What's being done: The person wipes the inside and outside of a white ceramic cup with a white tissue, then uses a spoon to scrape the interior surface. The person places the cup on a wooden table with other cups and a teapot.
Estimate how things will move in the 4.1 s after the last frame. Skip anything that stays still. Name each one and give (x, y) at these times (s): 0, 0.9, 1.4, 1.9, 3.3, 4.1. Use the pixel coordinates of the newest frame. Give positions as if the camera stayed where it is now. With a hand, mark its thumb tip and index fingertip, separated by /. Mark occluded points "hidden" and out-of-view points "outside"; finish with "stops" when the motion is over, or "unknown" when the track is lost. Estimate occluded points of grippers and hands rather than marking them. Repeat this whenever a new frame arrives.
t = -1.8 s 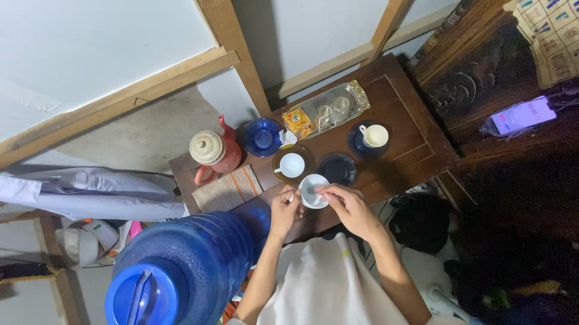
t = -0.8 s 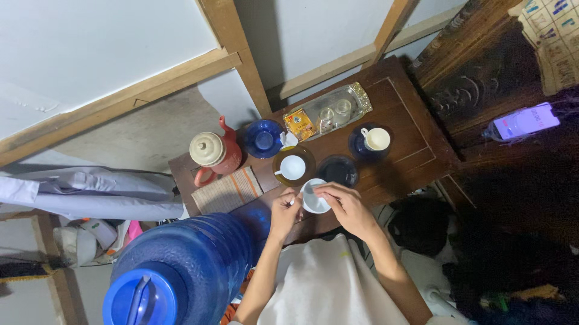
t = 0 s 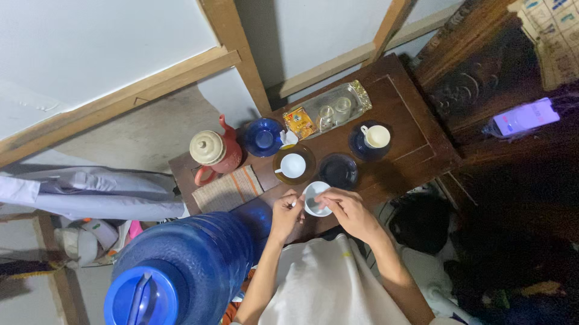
white ceramic cup: (318, 199) (335, 199) (342, 199) (368, 196) (411, 180) (398, 183)
metal spoon: (316, 200) (338, 199) (353, 196) (389, 195) (440, 176) (422, 179)
left hand: (304, 197)/(301, 213) (320, 196)/(316, 210) (328, 197)/(325, 210) (353, 192)/(348, 207) (397, 178)/(393, 192) (384, 186)/(380, 198)
right hand: (326, 199)/(318, 199) (349, 194)/(344, 198) (361, 197)/(355, 194) (396, 195)/(389, 193) (449, 172)/(446, 174) (434, 178)/(425, 176)

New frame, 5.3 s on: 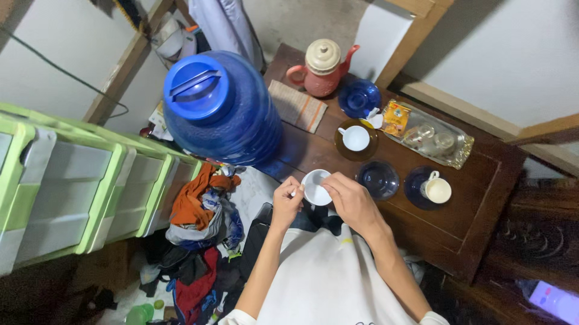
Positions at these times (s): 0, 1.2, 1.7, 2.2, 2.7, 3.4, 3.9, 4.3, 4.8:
white ceramic cup: (318, 187) (347, 172) (379, 184) (384, 191) (385, 199) (393, 196) stops
metal spoon: (322, 186) (376, 187) (405, 204) (405, 209) (430, 224) (421, 200) (418, 195) (418, 192) (452, 206)
left hand: (304, 185)/(301, 200) (336, 164)/(331, 181) (376, 170)/(365, 182) (386, 175)/(372, 184) (388, 185)/(374, 192) (401, 182)/(393, 184) (401, 182)/(396, 180) (400, 179)/(395, 177) (397, 169)/(406, 161)
right hand: (329, 188)/(325, 184) (389, 201)/(390, 194) (406, 219)/(410, 216) (403, 224)/(406, 223) (418, 220)/(412, 214) (416, 197)/(413, 201) (417, 195)/(415, 199) (417, 192)/(415, 195) (442, 214)/(447, 210)

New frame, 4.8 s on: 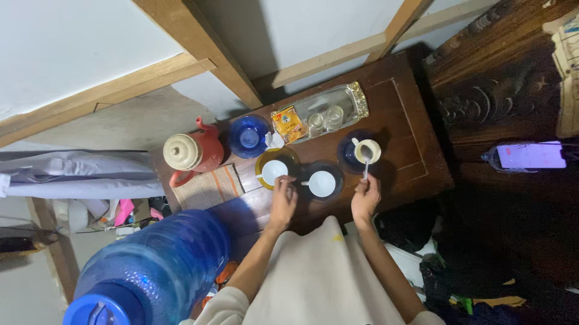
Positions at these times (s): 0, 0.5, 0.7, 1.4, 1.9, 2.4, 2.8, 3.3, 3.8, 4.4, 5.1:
metal spoon: (366, 164) (356, 131) (353, 123) (351, 125) (337, 139) stops
white ceramic cup: (274, 172) (274, 172) (274, 172) (274, 172) (274, 172) (274, 177) (269, 183) (261, 190) stops
amber glass saucer: (277, 169) (277, 169) (277, 169) (277, 169) (277, 169) (276, 174) (271, 180) (264, 186) stops
left hand: (294, 190)/(294, 178) (299, 177)/(303, 161) (298, 176)/(303, 163) (287, 194)/(288, 182) (265, 201)/(254, 194) (257, 200)/(245, 189) (262, 200)/(251, 187) (239, 203)/(229, 193) (243, 199)/(213, 180) (252, 241)/(215, 211) (249, 245)/(215, 219)
right hand: (364, 181)/(364, 174) (356, 137)/(354, 131) (351, 138)/(352, 128) (343, 136)/(348, 131) (317, 161)/(321, 149) (281, 175)/(283, 162) (281, 179)/(283, 169) (274, 167)/(277, 155) (258, 174)/(257, 145) (272, 230)/(274, 195) (256, 244)/(260, 213)

